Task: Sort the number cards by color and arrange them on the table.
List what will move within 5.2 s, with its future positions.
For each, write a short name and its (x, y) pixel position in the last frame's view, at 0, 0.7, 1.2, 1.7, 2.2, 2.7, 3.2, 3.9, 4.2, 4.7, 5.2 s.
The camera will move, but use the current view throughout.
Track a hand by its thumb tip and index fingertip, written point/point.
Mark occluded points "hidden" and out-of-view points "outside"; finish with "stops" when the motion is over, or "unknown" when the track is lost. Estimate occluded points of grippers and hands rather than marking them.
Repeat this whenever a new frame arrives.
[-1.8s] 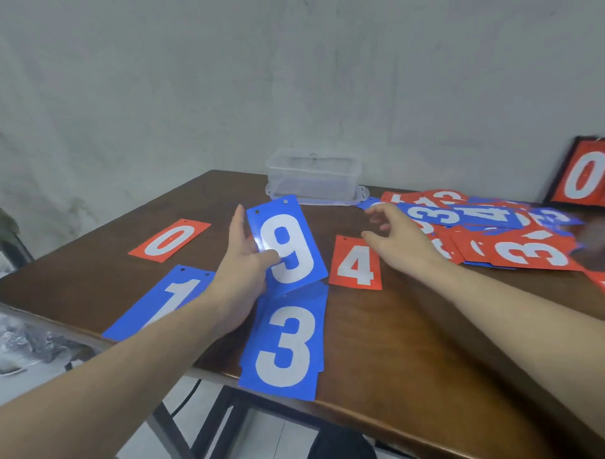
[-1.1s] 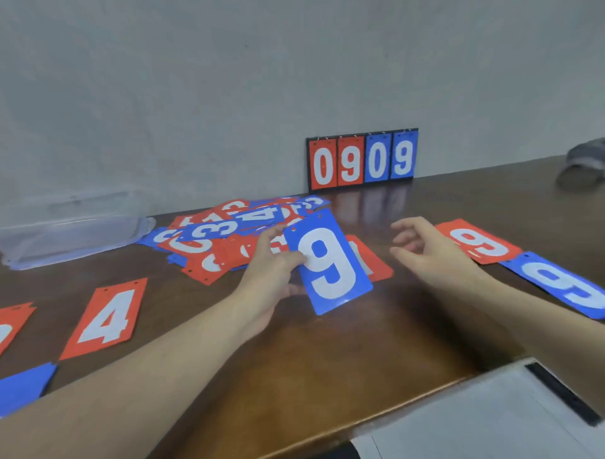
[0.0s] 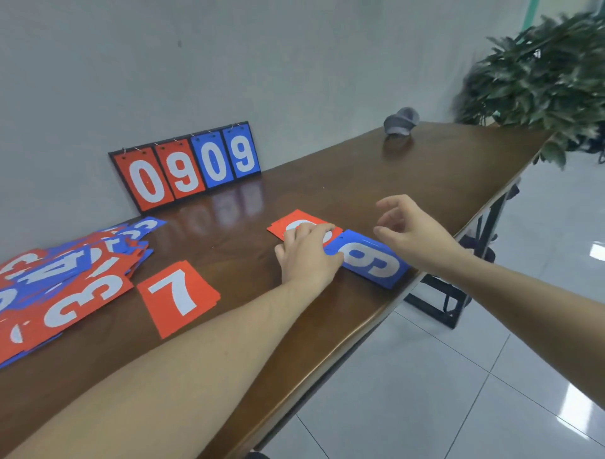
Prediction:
blue number 9 card: (367, 257) (374, 244) (374, 244) hidden hidden hidden hidden hidden hidden hidden hidden
red number 3 card: (80, 301) (80, 301) (80, 301) (80, 301) (81, 302) (76, 292) (81, 287) (3, 291) outside outside outside
left hand: (338, 248)/(333, 225) (141, 318)/(149, 295) outside outside outside outside outside outside outside outside outside
right hand: (376, 228)/(376, 206) (209, 276)/(206, 259) (60, 309)/(53, 303) (55, 274)/(51, 273) (58, 321)/(54, 289) (48, 304)/(52, 286) (51, 296)/(54, 289) outside outside outside outside

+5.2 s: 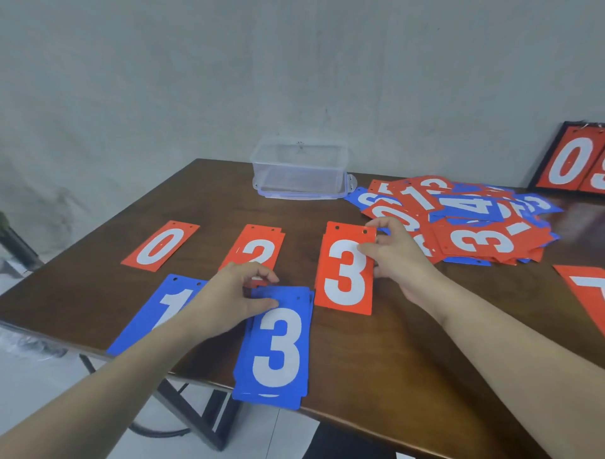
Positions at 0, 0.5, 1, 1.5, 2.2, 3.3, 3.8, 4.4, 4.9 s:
red number 3 card: (345, 271) (303, 243) (294, 254) (295, 264) stops
red number 1 card: (416, 197) (416, 197) (416, 197) (416, 197) (416, 197) (416, 197) (417, 198) (419, 200) (431, 187)
red number 4 card: (341, 267) (341, 267) (341, 267) (341, 267) (351, 271) (363, 268) stops
left hand: (275, 301)/(275, 284) (262, 263)/(265, 245) (258, 260)/(266, 243) (265, 250)/(270, 238) (374, 258)/(383, 241) (405, 213)/(385, 201) (428, 205)/(409, 189) (428, 206)/(414, 192) (431, 197)/(431, 189)
right hand: (355, 241)/(365, 226) (319, 223)/(325, 208) (299, 239)/(302, 220) (323, 227)/(323, 218) (462, 243)/(455, 238) (464, 215)/(482, 213) (466, 212)/(484, 204) (478, 209)/(492, 189) (481, 208)/(492, 189)

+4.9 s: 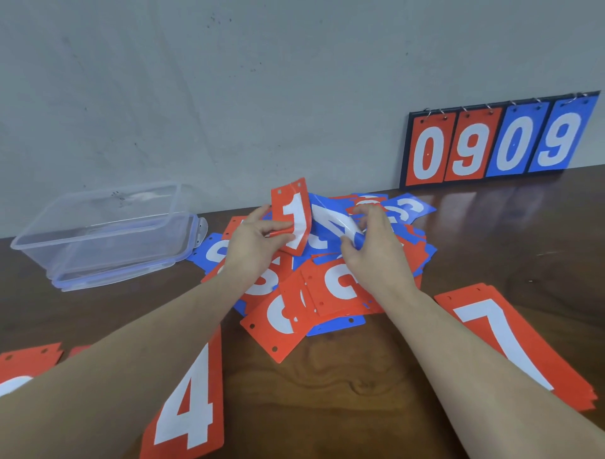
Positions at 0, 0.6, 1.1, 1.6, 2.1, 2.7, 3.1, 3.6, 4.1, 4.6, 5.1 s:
red number 1 card: (292, 217) (258, 234) (101, 314) outside outside outside outside stops
blue number 4 card: (335, 222) (308, 216) (212, 285) (68, 362) (51, 352) (82, 343) (148, 323) (337, 321) (257, 450) outside outside
left hand: (290, 233)/(289, 221) (257, 253)/(257, 219) (75, 346)/(90, 298) outside outside outside outside (178, 381)/(201, 376) (131, 435)/(162, 424) outside/(147, 445) outside/(201, 448)
right hand: (346, 237)/(352, 210) (311, 218)/(315, 213) (213, 310)/(227, 298) (37, 373)/(44, 373) outside/(5, 350) (17, 365)/(37, 350) (98, 344)/(115, 324) (341, 323)/(348, 333) outside/(247, 405) outside outside

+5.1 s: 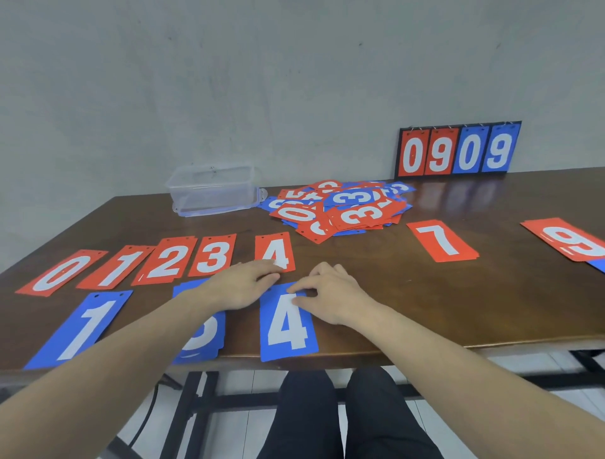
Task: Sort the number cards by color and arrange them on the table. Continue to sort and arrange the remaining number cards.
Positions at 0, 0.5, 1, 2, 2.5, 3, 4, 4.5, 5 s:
red number 0 card: (296, 213) (296, 213) (296, 213) (293, 218) (287, 211) (281, 203) (286, 201) (182, 237) (55, 260)
blue number 3 card: (352, 198) (352, 198) (352, 198) (349, 201) (349, 201) (348, 195) (342, 190) (254, 234) (160, 260)
left hand: (278, 275)/(283, 267) (288, 249)/(293, 239) (312, 218)/(311, 210) (287, 216)/(280, 205) (275, 205)/(273, 197) (275, 204)/(269, 198) (275, 204)/(274, 200) (173, 251)/(184, 223) (36, 276)/(38, 249)
right hand: (292, 297)/(285, 285) (328, 246)/(326, 242) (355, 213)/(354, 210) (345, 202)/(353, 191) (347, 206)/(355, 195) (350, 202)/(352, 178) (343, 182)/(342, 178) (259, 212)/(259, 201) (162, 235)/(160, 228)

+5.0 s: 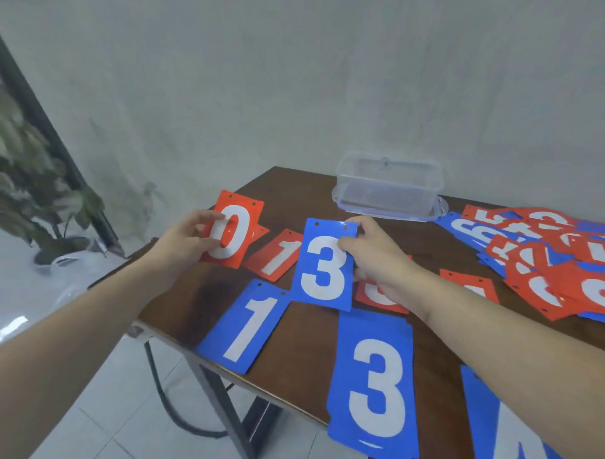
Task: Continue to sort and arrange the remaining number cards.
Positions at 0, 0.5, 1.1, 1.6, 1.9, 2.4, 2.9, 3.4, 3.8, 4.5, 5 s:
red number 0 card: (230, 229) (232, 242) (232, 235) stops
blue number 3 card: (324, 264) (315, 262) (334, 280) (357, 324) (352, 326) (284, 336) stops
red number 5 card: (603, 250) (603, 250) (603, 250) (603, 250) (603, 250) (603, 250) (603, 250) (603, 250) (599, 255) (596, 236) (548, 236)
red number 3 card: (588, 289) (588, 289) (588, 289) (588, 289) (588, 289) (588, 289) (588, 289) (600, 299) outside outside outside
left hand: (218, 247)/(226, 221) (213, 243)/(222, 238) (235, 252)/(243, 246) (292, 296)/(305, 290) (309, 313)/(323, 303) (424, 300)/(437, 287) (549, 305)/(562, 293) (576, 268)/(583, 257) outside/(592, 238) (598, 246)/(593, 228) (576, 265)/(580, 244)
right hand: (341, 241)/(340, 231) (319, 234)/(324, 226) (341, 258)/(341, 244) (373, 328)/(378, 311) (376, 347)/(380, 310) (491, 315)/(489, 291) outside outside outside outside outside

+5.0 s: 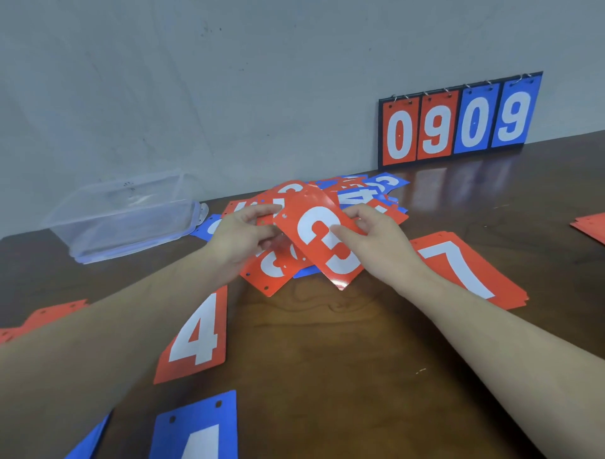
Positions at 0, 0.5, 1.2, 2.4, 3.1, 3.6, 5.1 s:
red number 5 card: (272, 210) (249, 235) (176, 312) (319, 316) stops
red number 3 card: (323, 236) (314, 244) (286, 275) (316, 289) (121, 327) (114, 336) (120, 305)
left hand: (282, 232)/(282, 211) (227, 242)/(211, 218) (141, 292)/(146, 266) (245, 290)/(255, 288) (33, 354)/(44, 356) (16, 364)/(32, 363) (307, 247)/(285, 223)
right hand: (332, 223)/(332, 220) (320, 231)/(322, 227) (295, 249)/(291, 256) (328, 251)/(337, 234) (142, 294)/(144, 269) (131, 304)/(128, 279) (349, 230)/(360, 209)

